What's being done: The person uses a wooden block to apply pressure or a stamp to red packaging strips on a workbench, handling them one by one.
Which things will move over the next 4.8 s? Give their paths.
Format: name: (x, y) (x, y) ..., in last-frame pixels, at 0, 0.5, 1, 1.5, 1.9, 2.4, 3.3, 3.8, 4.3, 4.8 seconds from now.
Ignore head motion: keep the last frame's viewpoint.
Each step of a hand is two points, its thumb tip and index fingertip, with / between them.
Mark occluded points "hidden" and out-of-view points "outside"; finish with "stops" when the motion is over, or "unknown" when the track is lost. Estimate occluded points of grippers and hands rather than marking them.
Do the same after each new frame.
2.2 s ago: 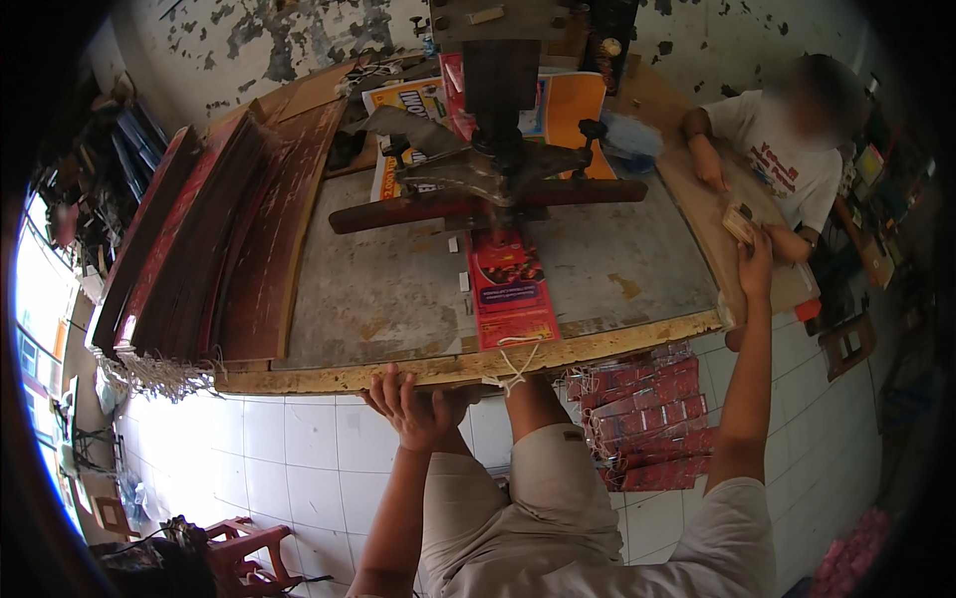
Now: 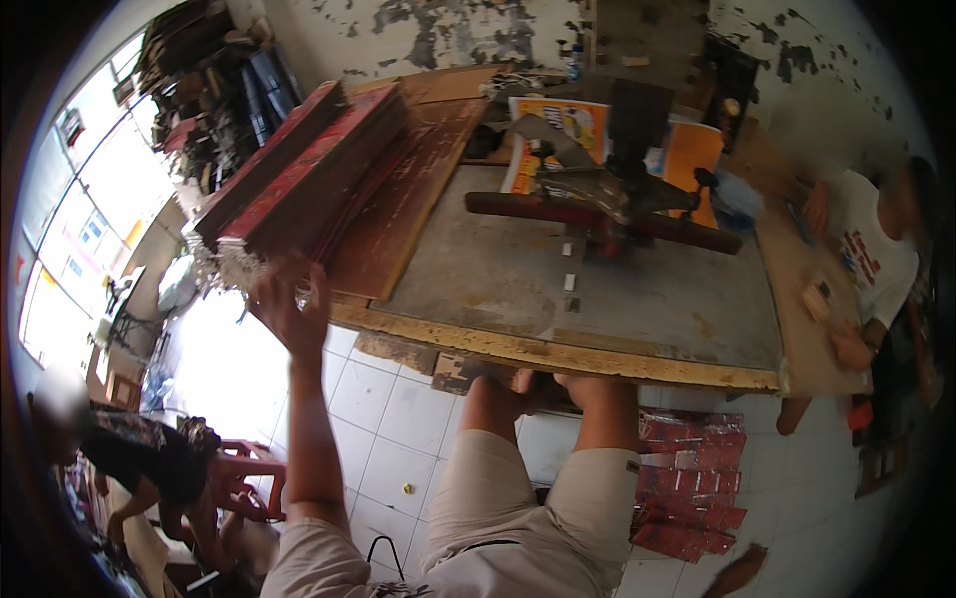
red packaging strip with string: (266, 151) (266, 151) (276, 147) (279, 147) (276, 145) (247, 125) (606, 428) (645, 437) (628, 416) (631, 419)
left hand: (315, 269)/(302, 264) (240, 215)/(232, 200) (264, 230)/(260, 224) (259, 234)/(255, 227) (256, 228)/(250, 227) (168, 125)/(166, 114) (365, 341)/(370, 296) (608, 386)/(590, 382) (612, 432)/(619, 424) (618, 431)/(623, 418)
right hand: (749, 544)/(753, 546) (635, 509)/(637, 498) (653, 479)/(658, 467) (631, 459)/(635, 445) (590, 447)/(591, 425) (528, 442)/(523, 419) (833, 482)/(840, 438) (653, 586)/(651, 573) (681, 450)/(671, 435) (641, 372)/(629, 369)

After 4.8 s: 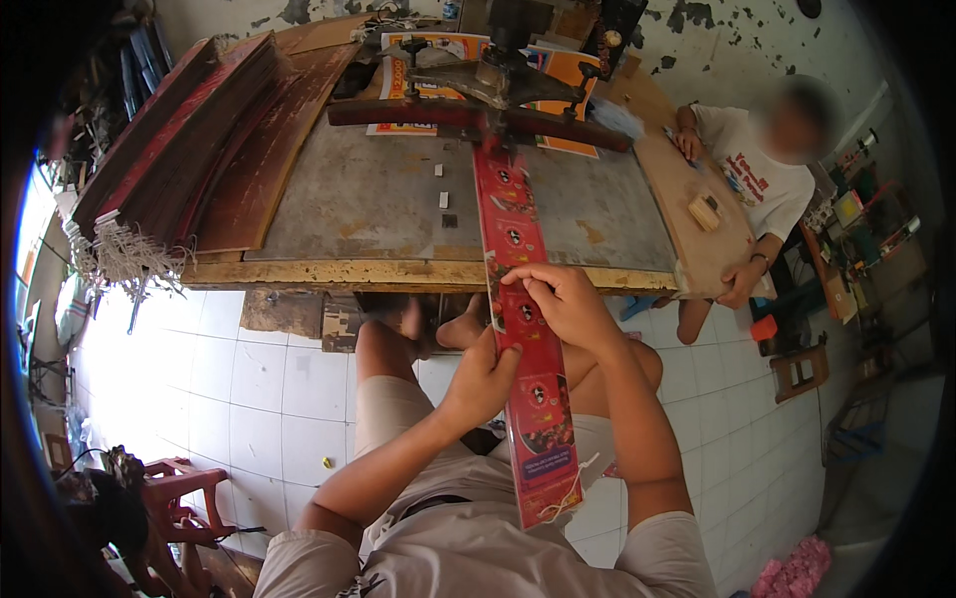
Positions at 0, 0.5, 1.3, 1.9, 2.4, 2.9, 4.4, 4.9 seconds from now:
red packaging strip with string: (527, 329) (525, 328) (525, 324) (518, 332) (520, 331) (521, 332) (496, 320) (491, 319)
left hand: (516, 345)/(518, 332) (513, 345)/(515, 328) (512, 350)/(515, 328) (498, 345)/(504, 337) (500, 345)/(506, 332) (504, 344)/(508, 330) (461, 287)/(465, 242) (456, 286)/(461, 238)
right hand: (527, 282)/(513, 282) (563, 276)/(547, 274) (546, 220)/(530, 219) (558, 246)/(543, 237) (503, 253)/(485, 236) (563, 250)/(547, 231) (514, 267)/(522, 231) (512, 264)/(521, 228)

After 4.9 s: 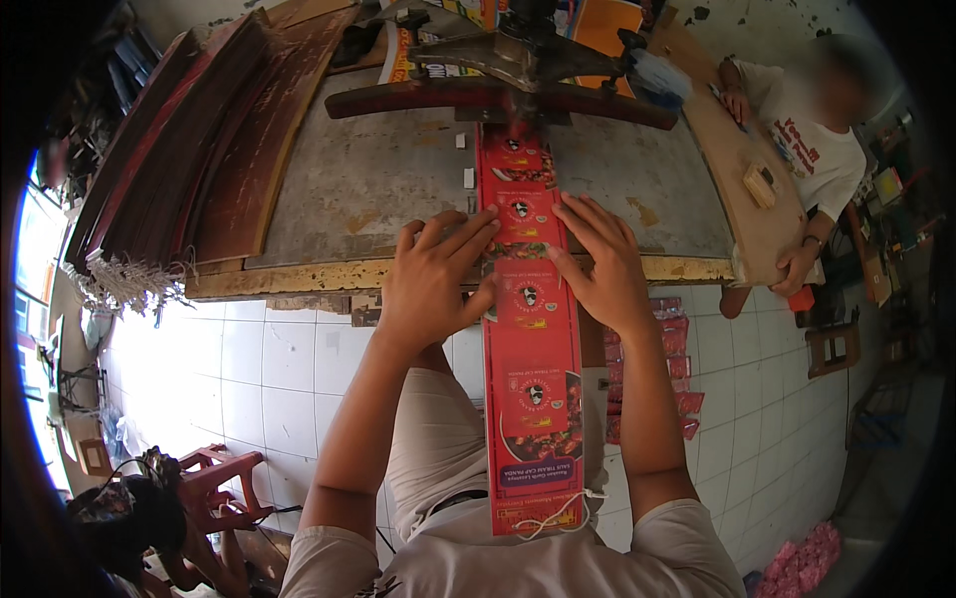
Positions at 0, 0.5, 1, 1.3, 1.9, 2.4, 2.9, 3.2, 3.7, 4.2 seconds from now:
wooden block: (759, 187) (759, 187) (759, 187) (759, 187) (755, 182) (752, 198) (516, 207) (512, 166) stops
right hand: (552, 251)/(561, 207) (552, 252)/(560, 206) (551, 251)/(559, 206) (552, 252)/(560, 207) (745, 192)/(754, 172) (752, 209)/(756, 188) (538, 263)/(523, 228) (520, 199)/(511, 167) (523, 198)/(513, 167) (524, 195)/(529, 166)

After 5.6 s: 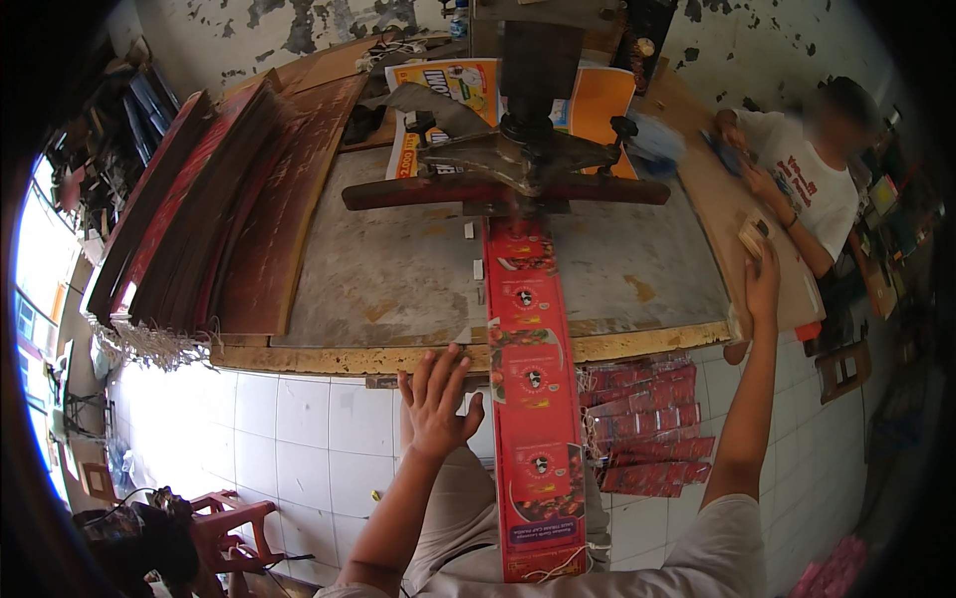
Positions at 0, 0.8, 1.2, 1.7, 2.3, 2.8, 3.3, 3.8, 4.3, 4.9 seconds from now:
wooden block: (753, 236) (750, 241) (750, 241) (750, 241) (750, 241) (750, 241) (750, 241) (747, 234) (735, 243) (510, 276)
red packaging strip with string: (533, 389) (535, 380) (531, 338) (532, 352) (530, 355) (531, 352) (529, 358) (526, 356) (529, 353) (530, 344)
left hand: (473, 392)/(464, 359) (503, 415)/(505, 382) (501, 352)/(501, 311) (496, 343)/(498, 298) (495, 341)/(497, 297) (496, 342)/(498, 296) (495, 341)/(494, 297) (491, 350)/(489, 305) (496, 349)/(491, 302) (498, 346)/(491, 301)
right hand: (751, 257)/(760, 236) (576, 437)/(586, 395) (563, 363)/(570, 335) (555, 337)/(553, 305) (554, 333)/(552, 303) (556, 334)/(554, 303) (576, 329)/(576, 301) (741, 247)/(752, 228) (737, 257)/(740, 238) (531, 306)/(519, 273)

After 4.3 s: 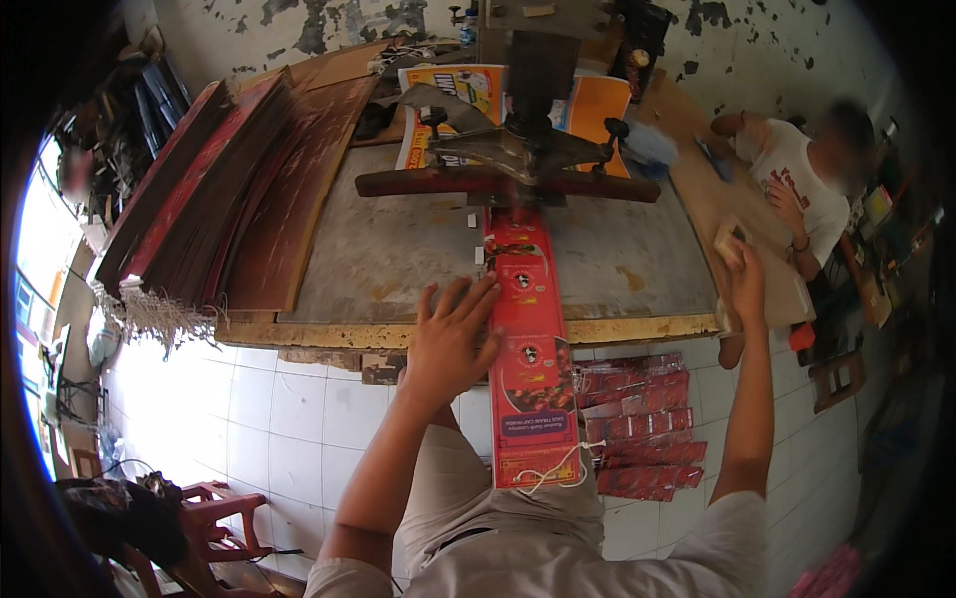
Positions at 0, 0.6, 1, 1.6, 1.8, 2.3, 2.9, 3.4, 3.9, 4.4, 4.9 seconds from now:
wooden block: (729, 244) (515, 253) (511, 243) (512, 238) (521, 248) (744, 243) stops
red packaging strip with string: (529, 336) (530, 329) (529, 334) (529, 337) (531, 339) (528, 340) (528, 340) (528, 340) (528, 320) (522, 296) (522, 302)
left hand: (497, 331)/(495, 286) (500, 329)/(494, 286) (499, 331)/(495, 287) (496, 334)/(494, 290) (490, 341)/(491, 300) (469, 377)/(456, 341) (469, 382)/(452, 351) (488, 394)/(473, 355) (516, 415)/(506, 377) (506, 370)/(501, 321) (492, 361)/(496, 315)
right hand: (731, 258)/(735, 240) (532, 291)/(522, 259) (526, 271)/(517, 240) (526, 269)/(531, 238) (533, 291)/(540, 262) (742, 260)/(750, 249) (744, 266)/(752, 245) (631, 331)/(642, 294) (539, 357)/(548, 301) (531, 302)/(533, 252) (527, 301)/(542, 252)

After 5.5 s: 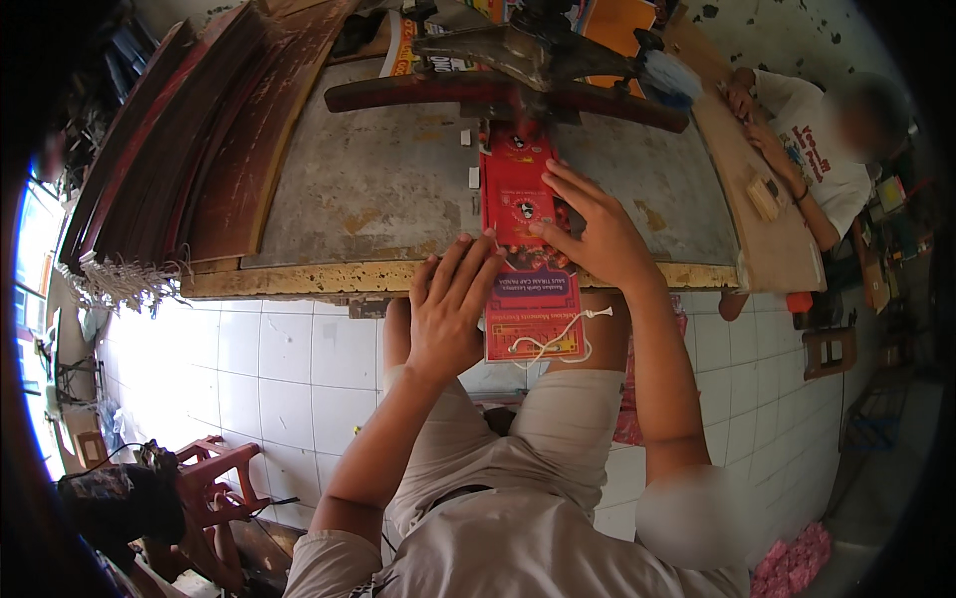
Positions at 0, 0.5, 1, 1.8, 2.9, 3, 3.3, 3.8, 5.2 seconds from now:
wooden block: (763, 199) (763, 199) (753, 196) (534, 220) (530, 169) (531, 184) (711, 204) (763, 191) (785, 195)
red packaging strip with string: (527, 235) (528, 231) (524, 231) (522, 205) (526, 233) (524, 244) (522, 234) (522, 234) (534, 216)
left hand: (495, 302)/(494, 253) (495, 302)/(496, 253) (490, 305)/(493, 254) (511, 309)/(494, 250) (504, 313)/(490, 253) (500, 314)/(485, 254) (480, 327)/(454, 282) (470, 327)/(454, 288) (456, 99)/(451, 86)
right hand: (532, 233)/(550, 177) (535, 231)/(552, 176) (747, 194)/(758, 174) (543, 279)/(528, 235) (543, 227)/(550, 195) (547, 244)/(553, 212) (713, 240)/(719, 227) (759, 212)/(771, 196) (542, 362)/(544, 315)

